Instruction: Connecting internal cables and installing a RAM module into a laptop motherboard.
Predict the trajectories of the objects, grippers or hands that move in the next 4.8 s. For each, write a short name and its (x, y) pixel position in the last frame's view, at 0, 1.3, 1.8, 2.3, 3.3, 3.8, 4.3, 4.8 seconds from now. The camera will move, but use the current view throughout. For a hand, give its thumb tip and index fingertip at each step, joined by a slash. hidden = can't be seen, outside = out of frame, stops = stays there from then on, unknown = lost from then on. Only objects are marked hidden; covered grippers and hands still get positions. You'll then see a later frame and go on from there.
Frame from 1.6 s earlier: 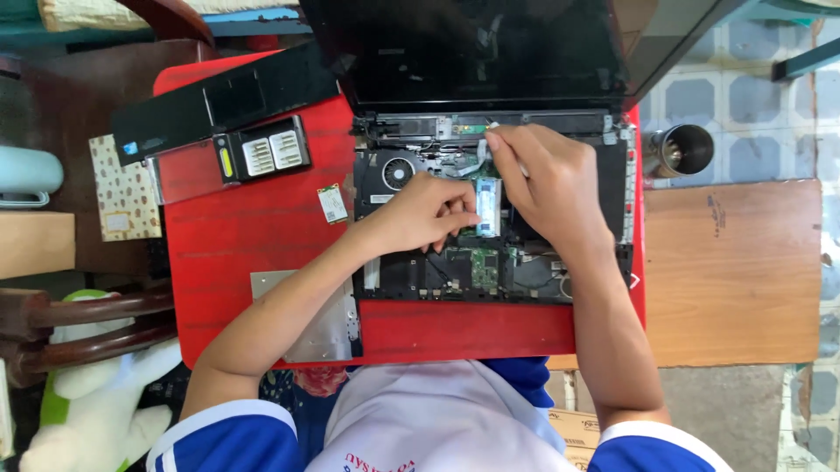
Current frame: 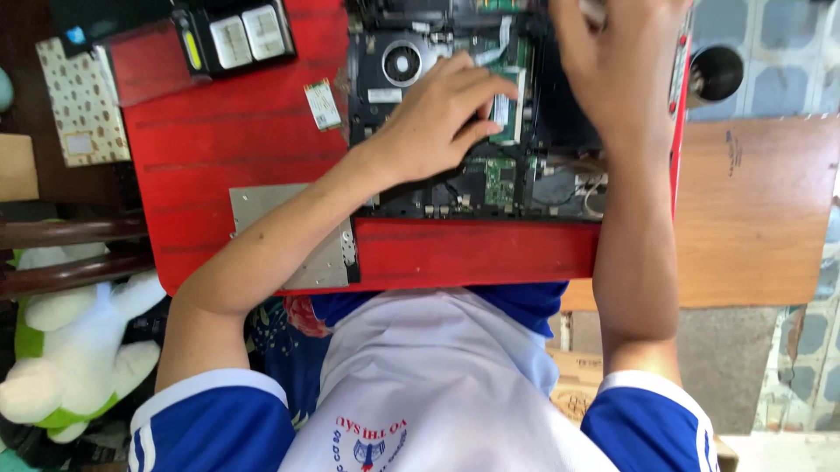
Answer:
white pen-shaped screwdriver: hidden (572, 8) outside (560, 38) (539, 102) (568, 46) (593, 6) (582, 12)
white flat ribbon cable: (493, 52) (486, 27) (484, 40) (482, 45) (484, 40) (484, 45) (487, 51) (489, 50)
left hand: (503, 130)/(515, 97) (502, 121)/(488, 56) (503, 96)/(491, 66) (501, 111)/(496, 71) (498, 111)/(489, 77) (496, 123)/(492, 76) (487, 148)/(494, 79) (489, 149)/(496, 78)

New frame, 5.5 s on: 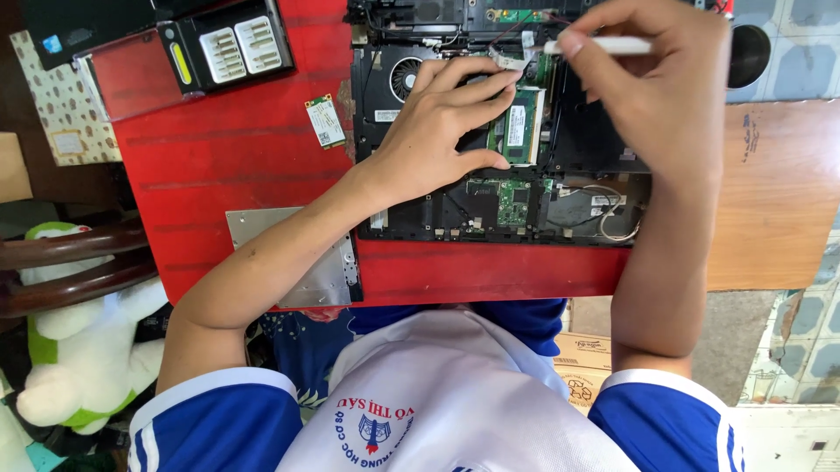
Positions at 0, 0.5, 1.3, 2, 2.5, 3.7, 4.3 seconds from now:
white pen-shaped screwdriver: (606, 46) (610, 50) (620, 47) (619, 52) (630, 47) (612, 52) (615, 50)
left hand: (507, 169)/(518, 95) (506, 171)/(517, 101) (509, 173)/(517, 89) (514, 165)/(524, 75) (514, 164)/(528, 83) (510, 165)/(526, 85) (518, 168)/(535, 104)
right hand: (562, 32)/(568, 39) (568, 33)/(572, 43) (572, 29)/(578, 37) (579, 34)/(578, 41) (588, 25)/(591, 37) (572, 34)/(579, 39) (571, 35)/(569, 42)

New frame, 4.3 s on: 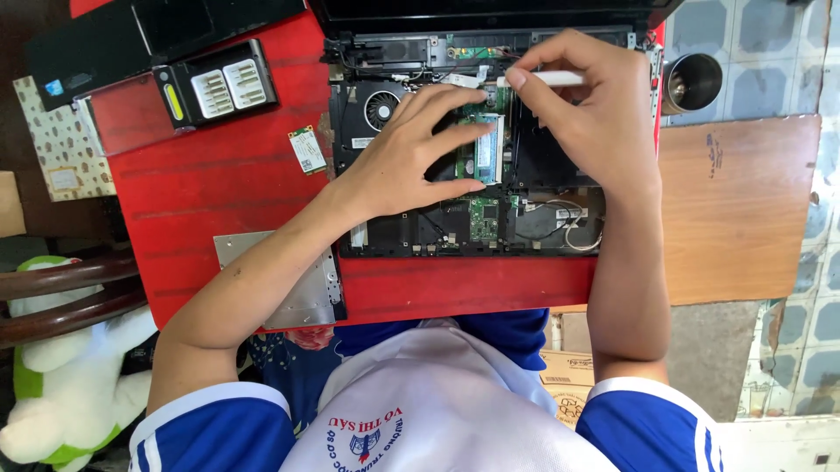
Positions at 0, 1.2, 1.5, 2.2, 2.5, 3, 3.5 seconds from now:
white pen-shaped screwdriver: (551, 79) (540, 76) (537, 77) (564, 80) (568, 77) (527, 142) (524, 154)
white flat ribbon cable: (465, 80) (465, 72) (460, 76) (471, 102) (470, 100) (487, 83) (488, 82)
left hand: (483, 185)/(492, 127) (487, 173)/(481, 161) (487, 171)/(477, 160) (460, 144)/(451, 127) (464, 161)/(469, 115) (477, 175)/(478, 118) (481, 182)/(476, 117)
right hand: (513, 67)/(513, 73) (504, 65)/(507, 72) (500, 66)/(503, 69) (526, 58)/(542, 82) (533, 58)/(553, 78) (493, 152)/(508, 150) (489, 165)/(512, 168)

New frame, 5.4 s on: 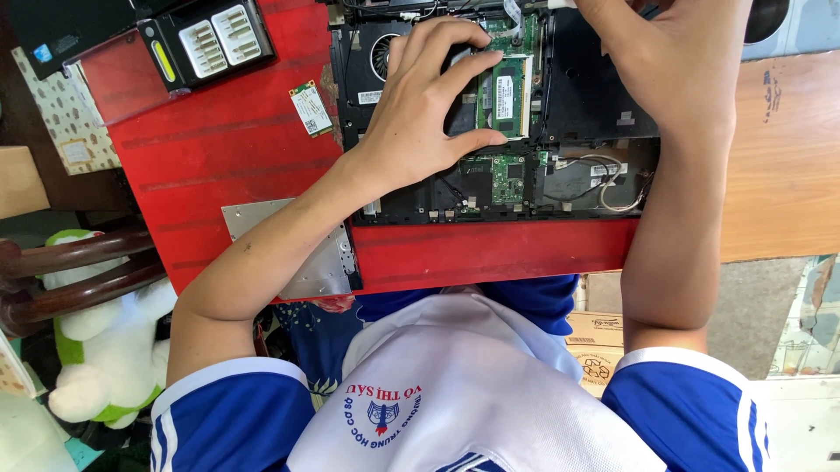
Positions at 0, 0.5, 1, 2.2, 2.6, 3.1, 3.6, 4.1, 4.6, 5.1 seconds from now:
white pen-shaped screwdriver: hidden hidden (599, 5) (546, 94) (571, 74) (570, 65) (571, 54) (565, 58) (582, 38) (599, 6)
white flat ribbon cable: (512, 13) (513, 17) (504, 22) (497, 14) (489, 22) stops
left hand: (509, 143)/(500, 57) (506, 124)/(503, 58) (501, 106)/(495, 56) (493, 105)/(497, 72) (486, 101)/(495, 60) (502, 140)/(495, 69) (506, 124)/(491, 61) (505, 130)/(512, 83) (500, 103)/(490, 79) (507, 118)/(491, 91)

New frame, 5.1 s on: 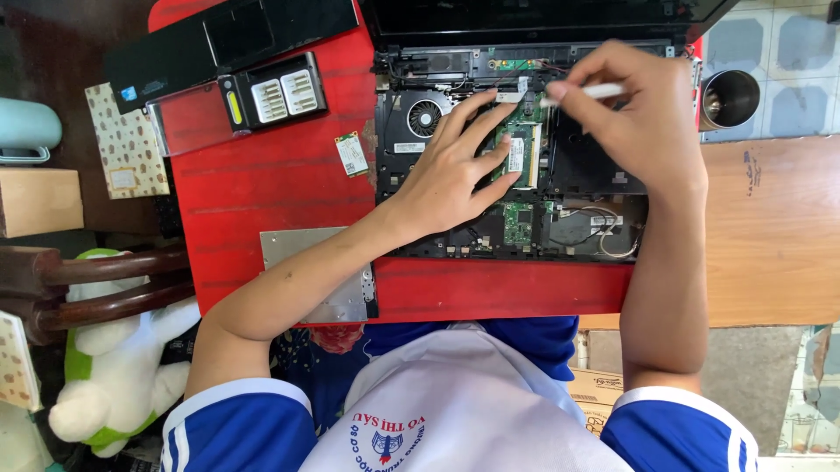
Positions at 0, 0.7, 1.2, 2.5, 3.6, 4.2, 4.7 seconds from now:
white pen-shaped screwdriver: (595, 92) (629, 69) (599, 73) (593, 83) stops
left hand: (519, 172)/(506, 149) (515, 161)/(526, 118) (519, 167)/(528, 118) (518, 167)/(527, 118) (518, 165)/(524, 119) (529, 174)/(524, 114) (526, 174)/(523, 112)
right hand: (553, 84)/(568, 90) (600, 46)/(602, 49) (578, 66)/(581, 57) (573, 72)/(575, 75) stops

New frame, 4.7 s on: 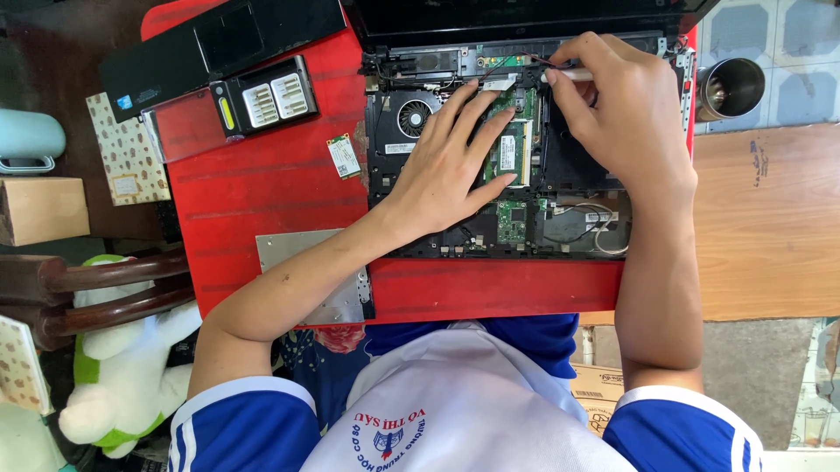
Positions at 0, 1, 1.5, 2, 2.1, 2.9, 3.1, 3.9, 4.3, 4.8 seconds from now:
left hand: (515, 173)/(509, 110) (521, 176)/(509, 112) (491, 161)/(507, 109) (487, 164)/(521, 100) (486, 164)/(527, 101) (492, 165)/(508, 90) (491, 167)/(509, 90) (492, 158)/(510, 108) stops
right hand: (556, 70)/(558, 67) (556, 69)/(557, 67) (555, 71)/(558, 67) (558, 70)/(560, 67) (559, 70)/(560, 68) (560, 65)/(562, 65) (569, 61)/(567, 52) (554, 61)/(554, 54) (551, 71)/(543, 57) (539, 67)/(542, 65)

